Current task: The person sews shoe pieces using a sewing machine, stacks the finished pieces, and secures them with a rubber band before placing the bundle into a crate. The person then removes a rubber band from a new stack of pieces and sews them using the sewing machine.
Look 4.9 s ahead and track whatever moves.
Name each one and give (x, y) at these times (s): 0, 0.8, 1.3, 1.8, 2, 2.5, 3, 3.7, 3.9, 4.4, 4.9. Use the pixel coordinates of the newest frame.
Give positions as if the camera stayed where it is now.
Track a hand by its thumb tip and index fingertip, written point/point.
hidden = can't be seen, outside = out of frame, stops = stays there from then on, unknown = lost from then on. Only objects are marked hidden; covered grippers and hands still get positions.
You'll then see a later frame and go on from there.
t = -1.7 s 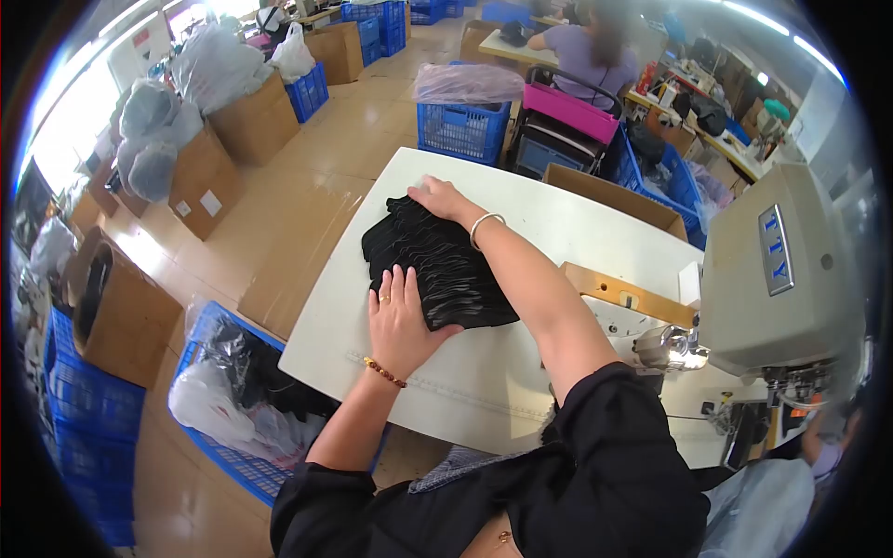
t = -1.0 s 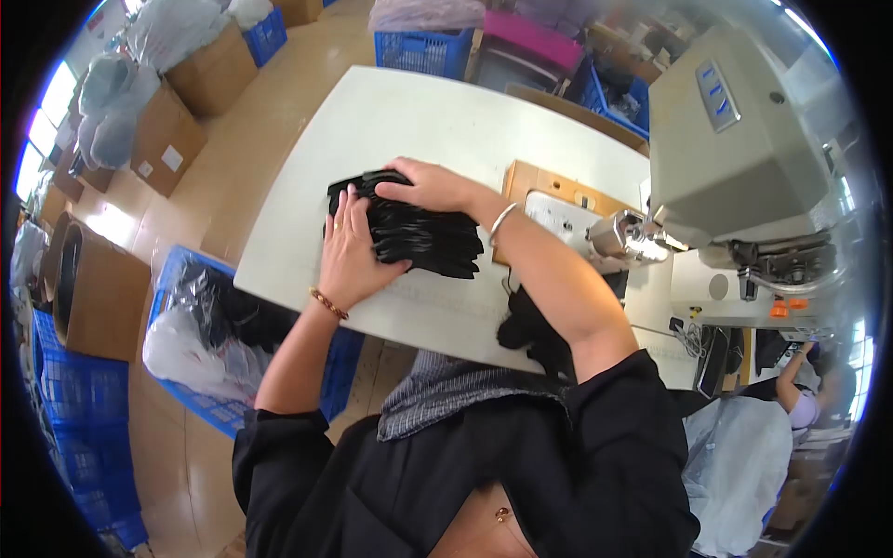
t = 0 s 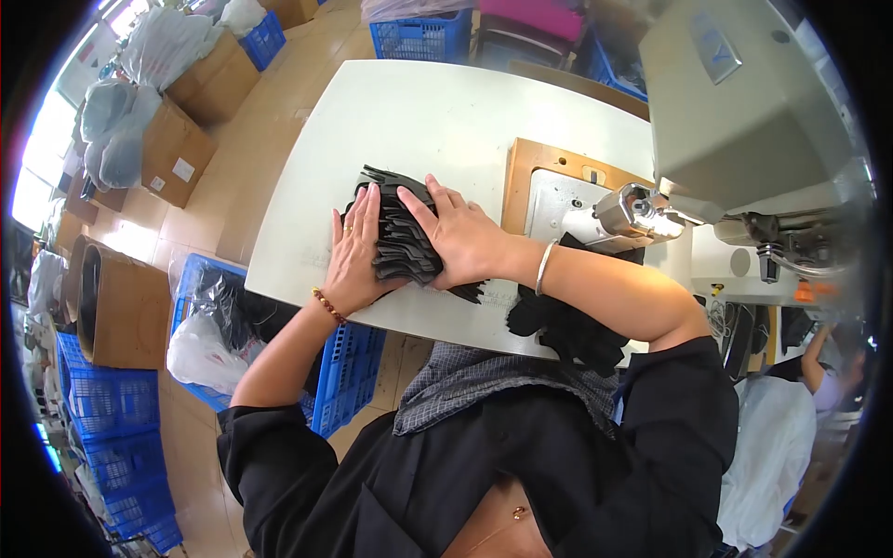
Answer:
thick stack of black shoe pieces: (405, 230) (411, 237) (413, 239) (431, 267) (437, 257) (432, 267) (477, 302) hidden hidden hidden hidden
left hand: (402, 279)/(375, 188) (402, 281)/(388, 184) (404, 269)/(397, 194) (428, 288)/(405, 214) (425, 303)/(405, 211) (431, 293)/(400, 217) (480, 329)/(504, 334) unknown
right hand: (436, 289)/(405, 187) (447, 276)/(402, 200) (448, 284)/(409, 194) (455, 275)/(433, 222) (461, 312)/(437, 209) (470, 290)/(436, 220) (697, 346)/(709, 337) (699, 335)/(703, 333) (715, 335)/(724, 334) (716, 326)/(718, 328) (756, 313)/(754, 310)

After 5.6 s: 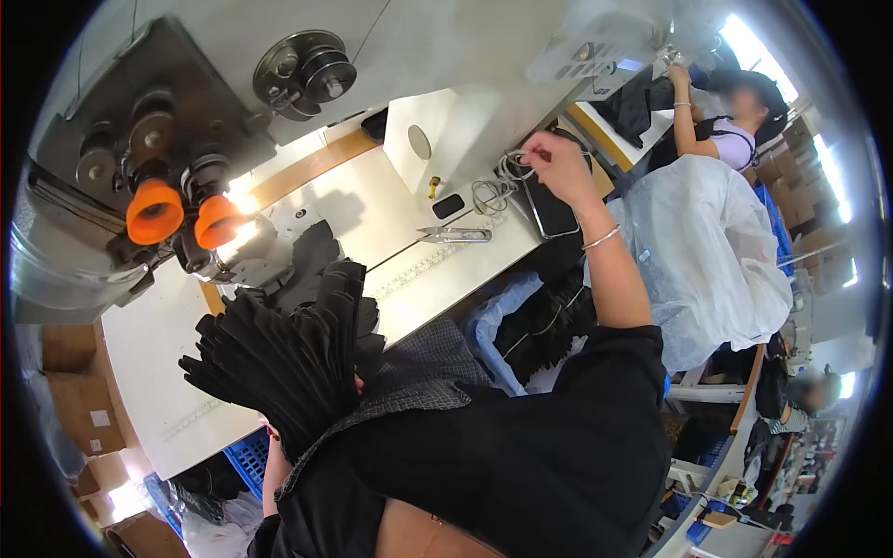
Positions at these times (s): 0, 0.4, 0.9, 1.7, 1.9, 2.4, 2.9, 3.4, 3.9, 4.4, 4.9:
thick stack of black shoe pieces: hidden hidden hidden hidden hidden hidden (191, 401) (199, 382) (197, 382) (198, 377) (196, 375)
rubber band: (513, 167) (513, 174) (426, 267) (357, 296) (335, 305) (274, 331) (181, 369) (186, 399) (167, 375) (184, 401) (180, 396)
right hand: (529, 154)/(527, 151) (524, 161)/(522, 161) (426, 253)/(427, 249) (337, 358)/(336, 359) (333, 333)/(340, 328) (367, 282)/(295, 304) (215, 411)/(191, 376) (264, 501)/(216, 442) (187, 379)/(187, 382) (232, 432)/(218, 420) (240, 423)/(216, 414)

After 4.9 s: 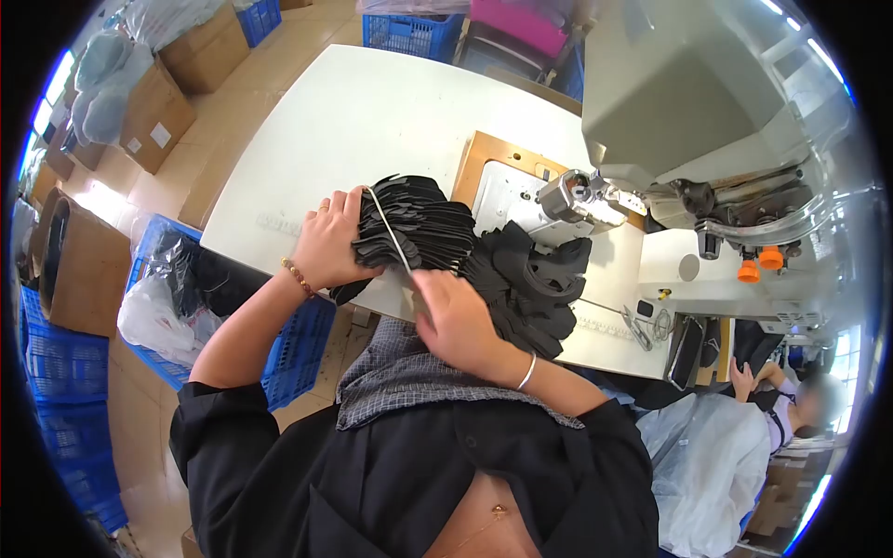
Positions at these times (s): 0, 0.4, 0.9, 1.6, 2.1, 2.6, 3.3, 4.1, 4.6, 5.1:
thick stack of black shoe pieces: (405, 227) (403, 229) (401, 234) (391, 239) (385, 243) (634, 423) (581, 431) (591, 431) stops
rubber band: (389, 229) (381, 233) (393, 222) (378, 240) (370, 238) (618, 448) (568, 441) hidden hidden hidden
left hand: (379, 261)/(360, 186) (378, 269)/(359, 198) (404, 248)/(384, 192) (384, 297)/(367, 198) (364, 284)/(379, 199) (515, 314)/(517, 240) (517, 300)/(523, 248) (504, 310)/(539, 282) (493, 301)/(518, 280) (520, 286)/(547, 274)
right hand: (424, 308)/(418, 281) (425, 277)/(426, 178) (429, 263)/(405, 194) (425, 268)/(397, 193) (397, 277)/(392, 220) (625, 462)/(622, 426) (556, 448)/(591, 440) (558, 422)/(582, 409) (572, 421)/(583, 418) (580, 312)/(589, 300)

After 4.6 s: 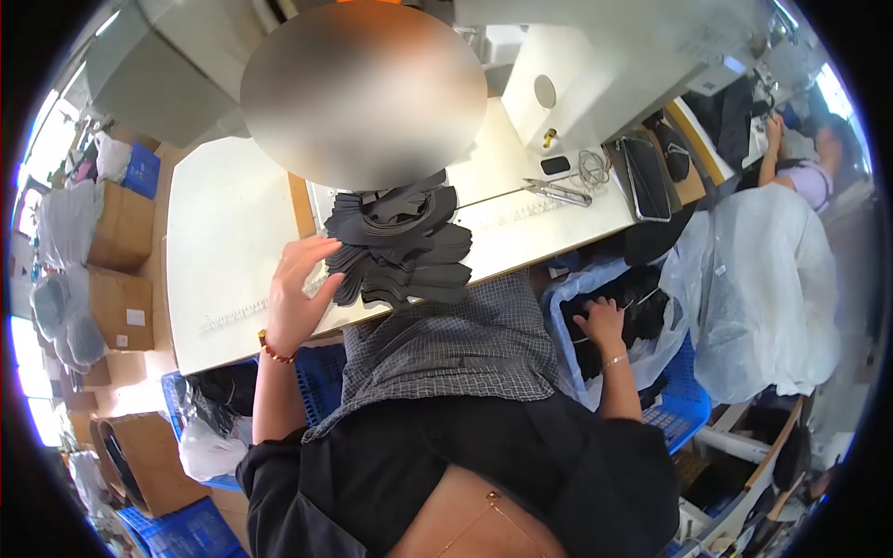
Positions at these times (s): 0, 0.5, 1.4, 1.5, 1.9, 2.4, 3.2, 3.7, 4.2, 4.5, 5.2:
thick stack of black shoe pieces: (603, 328) (597, 326) (584, 323) stops
stack of curved black shoe pieces: (391, 223) (402, 227) (391, 217) (391, 220) (382, 223) (361, 223) (342, 237) (360, 221) (372, 244) (348, 233) (393, 216)
left hand: (337, 279)/(337, 247) (362, 246)/(372, 219) (350, 229)/(354, 214) (358, 237)/(355, 215) (376, 258)/(361, 208) (387, 260)/(368, 214) (343, 289)/(361, 257) (341, 242)/(342, 226) (365, 275)/(360, 249) (336, 247)/(340, 218) (350, 241)/(349, 233)
right hand: (578, 320)/(589, 310) (440, 226)/(431, 210) (414, 190)/(389, 186) (421, 201)/(393, 188) (420, 206)/(398, 182) (399, 203)/(386, 190) (380, 230)/(391, 229) (406, 195)/(390, 192) (406, 210)/(400, 206) (408, 213)/(398, 192) (445, 240)/(427, 223)

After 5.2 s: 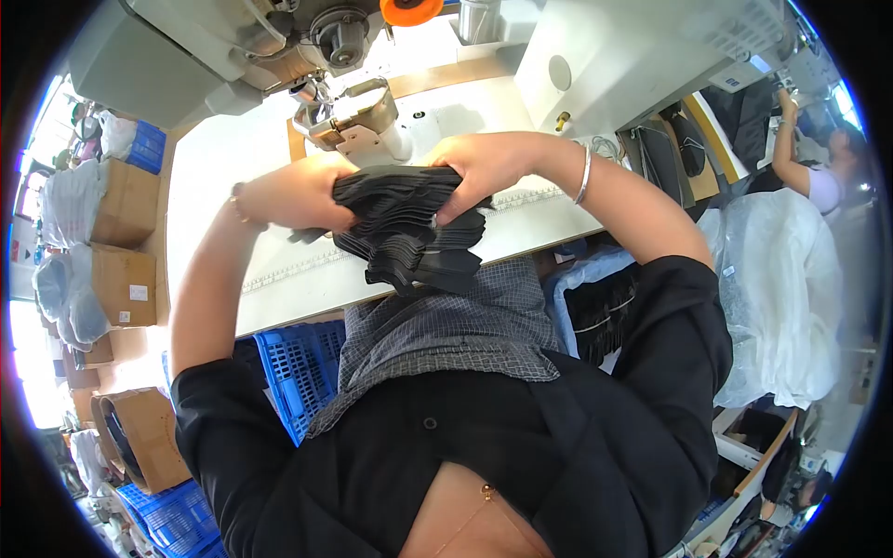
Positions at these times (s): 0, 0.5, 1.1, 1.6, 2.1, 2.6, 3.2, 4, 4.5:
stack of curved black shoe pieces: (395, 195) (226, 308) (194, 356) (238, 313) (249, 336) (234, 337) (256, 392) (385, 210) (393, 274)
left hand: (347, 222)/(347, 213) (187, 334)/(184, 313) (140, 385)/(132, 342) (186, 337)/(187, 312) (200, 353)/(203, 330) (182, 360)/(184, 337) (187, 396)/(201, 362) (327, 234)/(318, 215) (348, 280)/(343, 251)
right hand: (446, 224)/(428, 205) (437, 213)/(428, 215) (321, 374)/(313, 365) (476, 199)/(474, 195) (427, 182)/(431, 177) (423, 185)/(426, 182) (345, 237)/(339, 233) (458, 315)/(412, 261) (493, 344)/(373, 197)

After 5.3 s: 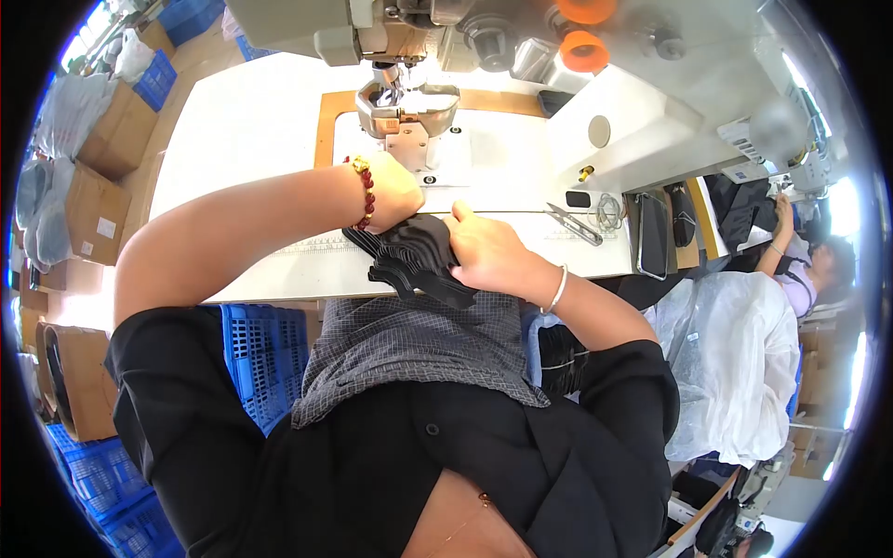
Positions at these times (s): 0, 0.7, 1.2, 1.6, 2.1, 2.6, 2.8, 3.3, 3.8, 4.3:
stack of curved black shoe pieces: (419, 240) (404, 242) (400, 240) (388, 256) (402, 227) (405, 231) (403, 210) (414, 203) (410, 196) (410, 196)
thin stack of curved black shoe pieces: (412, 275) (412, 275) (412, 275) (406, 257) (401, 243) (400, 243) (401, 231) (406, 228) stops
left hand: (375, 211)/(385, 206) (362, 235)/(379, 214) (360, 234)/(377, 216) (354, 240)/(379, 227) (360, 236)/(365, 216) (356, 228)/(378, 202) (359, 211)/(377, 177) (367, 217)/(362, 160) (230, 327)/(222, 315) (341, 273)/(351, 263)
right hand: (455, 269)/(452, 237) (444, 238)/(443, 223) (444, 242)/(437, 218) (436, 301)/(440, 272) (437, 209)/(426, 195) (439, 239)/(424, 206) (443, 219)/(424, 186) (449, 210)/(421, 177) (468, 227)/(446, 181) (657, 384)/(655, 379)

